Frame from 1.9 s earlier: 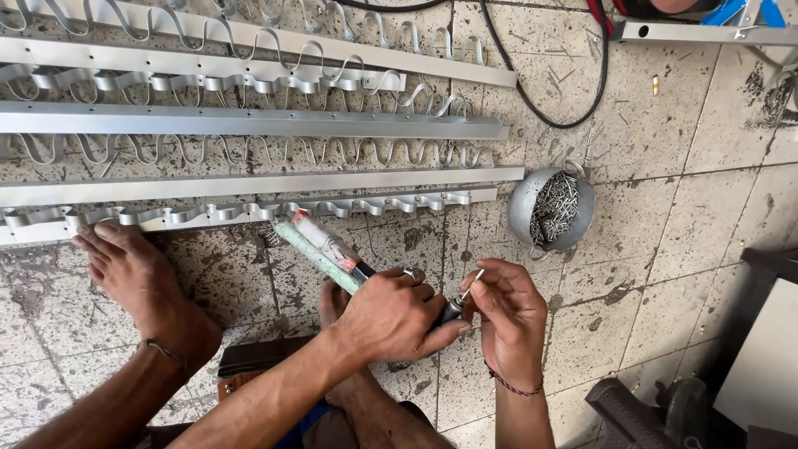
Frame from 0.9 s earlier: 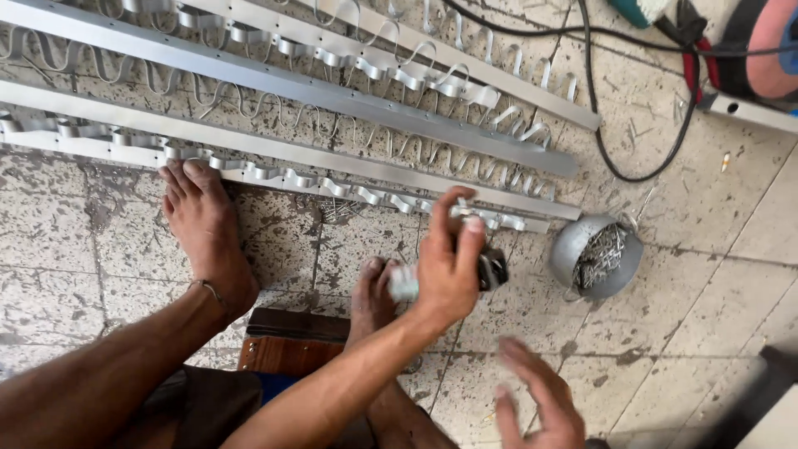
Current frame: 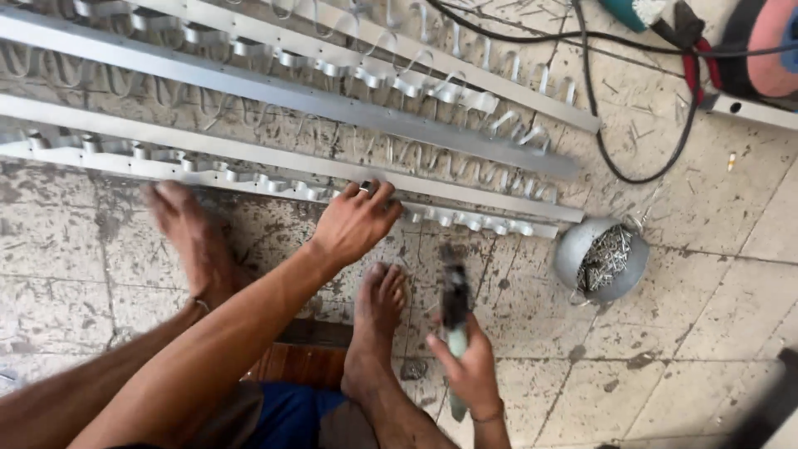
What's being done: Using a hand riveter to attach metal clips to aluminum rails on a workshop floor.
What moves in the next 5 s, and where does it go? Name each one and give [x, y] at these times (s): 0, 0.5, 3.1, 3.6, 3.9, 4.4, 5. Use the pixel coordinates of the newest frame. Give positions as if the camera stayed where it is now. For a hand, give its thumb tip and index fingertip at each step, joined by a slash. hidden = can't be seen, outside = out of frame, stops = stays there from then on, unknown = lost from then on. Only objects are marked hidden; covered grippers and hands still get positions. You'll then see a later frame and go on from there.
hand riveter with green-wrapped handle: [455, 324] [450, 294] [470, 249] [473, 257] [461, 268] [450, 272] [514, 351]
aluminum rail with wavy clip strip: [299, 188] [319, 187] [305, 185] stops
left hand: [383, 214]/[396, 191] [422, 207]/[433, 198] [488, 205]/[472, 228] [216, 160]/[245, 194] [214, 187]/[218, 193] [482, 207]/[461, 220] [517, 268]/[530, 315]
right hand: [429, 330]/[436, 309] [426, 305]/[431, 293] unknown

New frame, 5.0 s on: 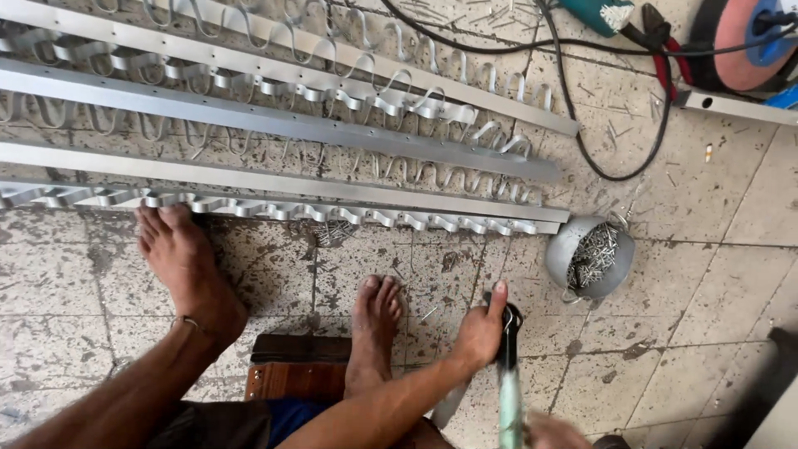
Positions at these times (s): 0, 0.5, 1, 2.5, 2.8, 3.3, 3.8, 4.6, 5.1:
hand riveter with green-wrapped handle: [509, 368] [529, 409] [407, 331] [399, 300] [397, 299] [395, 310] [487, 315] [427, 317] [419, 304]
small silver blind rivet: hidden hidden hidden [501, 313] [490, 314] hidden hidden [408, 238] [400, 226]
left hand: [504, 289]/[520, 333] [608, 399]/[551, 433] [495, 332]/[458, 360] [488, 349]/[443, 349] [484, 352]/[444, 346] [486, 360]/[500, 307] [478, 232]/[483, 210] [458, 279]/[440, 252] [446, 264]/[427, 244]
right hand: [521, 377]/[508, 371] [589, 267]/[599, 255] [585, 258]/[590, 257] [503, 316]/[492, 314] [492, 322]/[485, 322] [491, 336]/[483, 327] [465, 345]/[478, 332] [411, 332]/[416, 310] [404, 320]/[411, 299]

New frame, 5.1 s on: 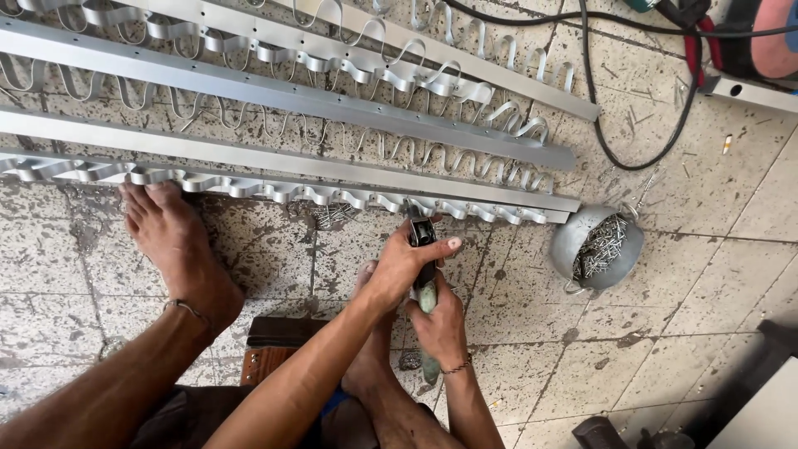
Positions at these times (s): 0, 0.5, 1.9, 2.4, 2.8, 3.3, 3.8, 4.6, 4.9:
hand riveter with green-wrapped handle: [426, 287] [425, 286] [435, 282] [446, 279] [429, 285] [450, 297] [519, 367] [391, 249] [397, 266]
aluminum rail with wavy clip strip: [299, 192] [299, 192] [299, 192] [299, 192] [299, 192] [299, 192] [299, 192] [317, 189] [339, 200]
left hand: [460, 247]/[438, 225] [459, 230]/[438, 223] [436, 206]/[449, 220] [444, 214]/[443, 228] [445, 214]/[458, 219] [444, 229]/[466, 250] [535, 320]/[526, 363] [426, 203]/[399, 202] [467, 214]/[433, 198]
right hand: [409, 302]/[417, 280] [401, 306]/[412, 279] [415, 328]/[420, 305] [440, 334]/[450, 338] [411, 312]/[411, 301] [426, 322]/[431, 335] [600, 330]/[601, 315] [596, 250]/[597, 241] [601, 263]/[599, 259]

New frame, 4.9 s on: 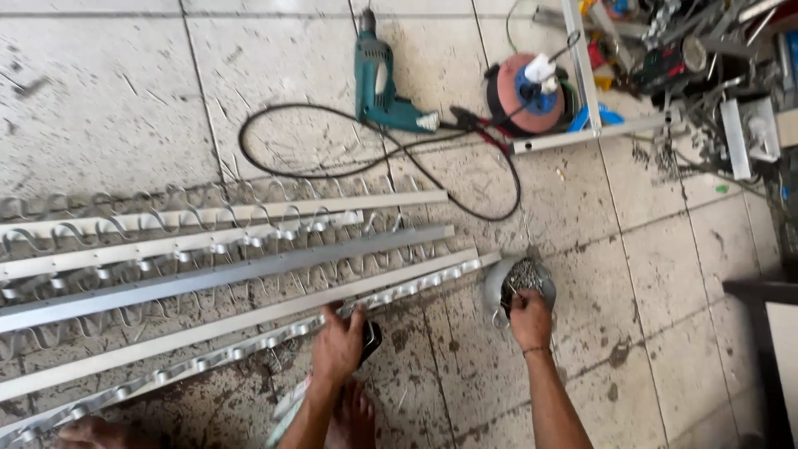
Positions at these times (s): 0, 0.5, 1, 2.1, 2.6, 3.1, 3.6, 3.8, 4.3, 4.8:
hand riveter with green-wrapped handle: [327, 372] [348, 376] [324, 359] [326, 371] [368, 377] [399, 355] [409, 409] [403, 411] [402, 403] [397, 378]
aluminum rail with wavy clip strip: [268, 339] [296, 333] [296, 333] [296, 333] [296, 333] [296, 333] [351, 315] [353, 318] [266, 344] [270, 344]
small silver blind rivet: hidden hidden hidden [416, 371] hidden hidden hidden hidden [375, 343] [370, 316]
left hand: [360, 306]/[341, 306] [418, 338]/[403, 336] [419, 383]/[393, 388] [423, 401]/[411, 342] [331, 307]/[349, 291] [360, 301]/[365, 277] [349, 337]/[346, 311] [350, 324]/[350, 308] [353, 318]/[352, 304] [348, 315]/[352, 313]
right hand: [515, 298]/[515, 296] [502, 329]/[492, 330] [458, 347]/[439, 332] [423, 372]/[416, 368] [394, 399]/[387, 336] [406, 370]/[391, 345] [402, 422]/[409, 393] [402, 427]/[406, 400] [391, 413]/[401, 383] [379, 388]/[388, 375]

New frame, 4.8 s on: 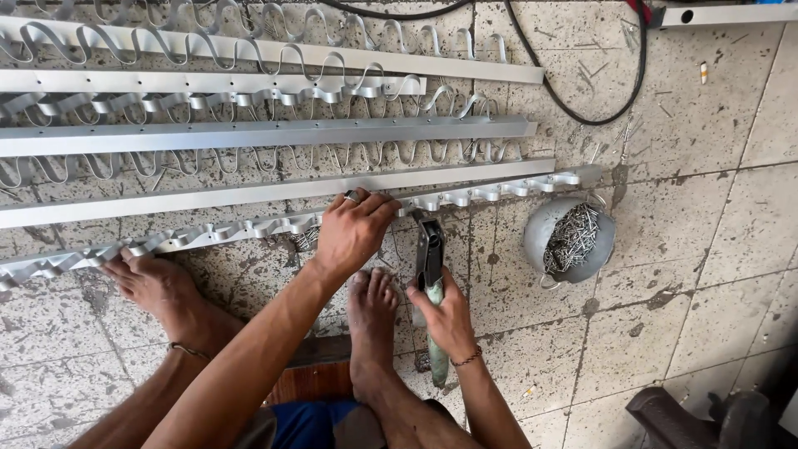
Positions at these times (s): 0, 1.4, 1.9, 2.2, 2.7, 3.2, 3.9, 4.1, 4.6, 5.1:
hand riveter with green-wrapped handle: [434, 287] [429, 281] [436, 286] [446, 283] [437, 279] [437, 288] [455, 312] [504, 347] [439, 334] [395, 317]
left hand: [392, 209]/[396, 208] [441, 207]/[457, 227] [437, 206]/[462, 228] [444, 214]/[462, 235] [443, 209]/[469, 226] [447, 212]/[472, 229] [435, 231]/[472, 255] [473, 269]/[492, 295] [554, 348]/[496, 367] [493, 325]/[448, 351]
right hand: [413, 294]/[423, 280] [411, 291]/[415, 295] [415, 311]/[420, 299] [433, 313]/[441, 314] [419, 299]/[420, 302] [418, 323]/[419, 303] [444, 327]/[445, 340] [529, 361]/[527, 356] [564, 242]/[579, 227] [572, 235]/[576, 231]

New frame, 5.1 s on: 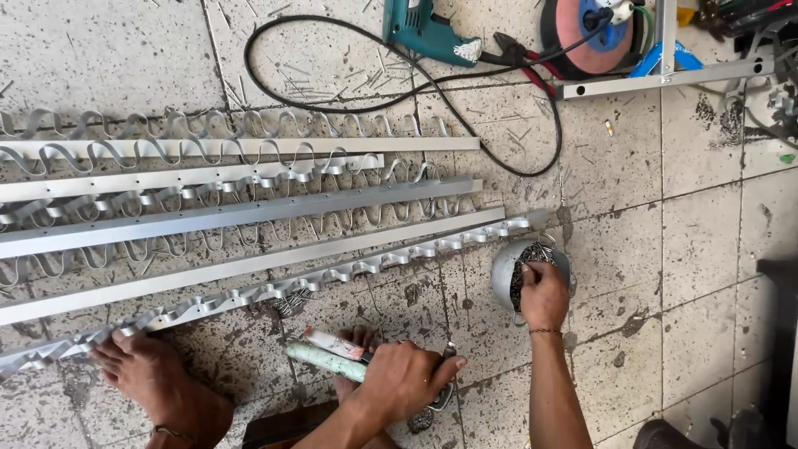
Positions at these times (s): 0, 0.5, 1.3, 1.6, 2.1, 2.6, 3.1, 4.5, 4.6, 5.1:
hand riveter with green-wrapped handle: [370, 363] [361, 330] [351, 333] [354, 360] [442, 354] [451, 376] [396, 370] [386, 337] stops
small silver blind rivet: hidden [492, 296] [452, 343] [427, 312] [389, 265] [404, 280] [361, 295] hidden hidden hidden
left hand: [459, 358]/[423, 390] [453, 356]/[412, 366] [458, 382]/[420, 352] [460, 367]/[456, 321] [393, 278]/[410, 263] [393, 294]/[408, 267] [342, 283]/[341, 271] [382, 296]/[366, 313] [381, 290]/[365, 304] [378, 276]/[389, 285]
right hand: [526, 270]/[529, 267] [507, 314]/[496, 299] [464, 339]/[444, 340] [466, 368]/[449, 344] [426, 403]/[428, 368] [421, 415]/[432, 361] [378, 383]/[391, 354] [367, 344]/[378, 332] [367, 349]/[377, 334] [378, 341]/[385, 342]

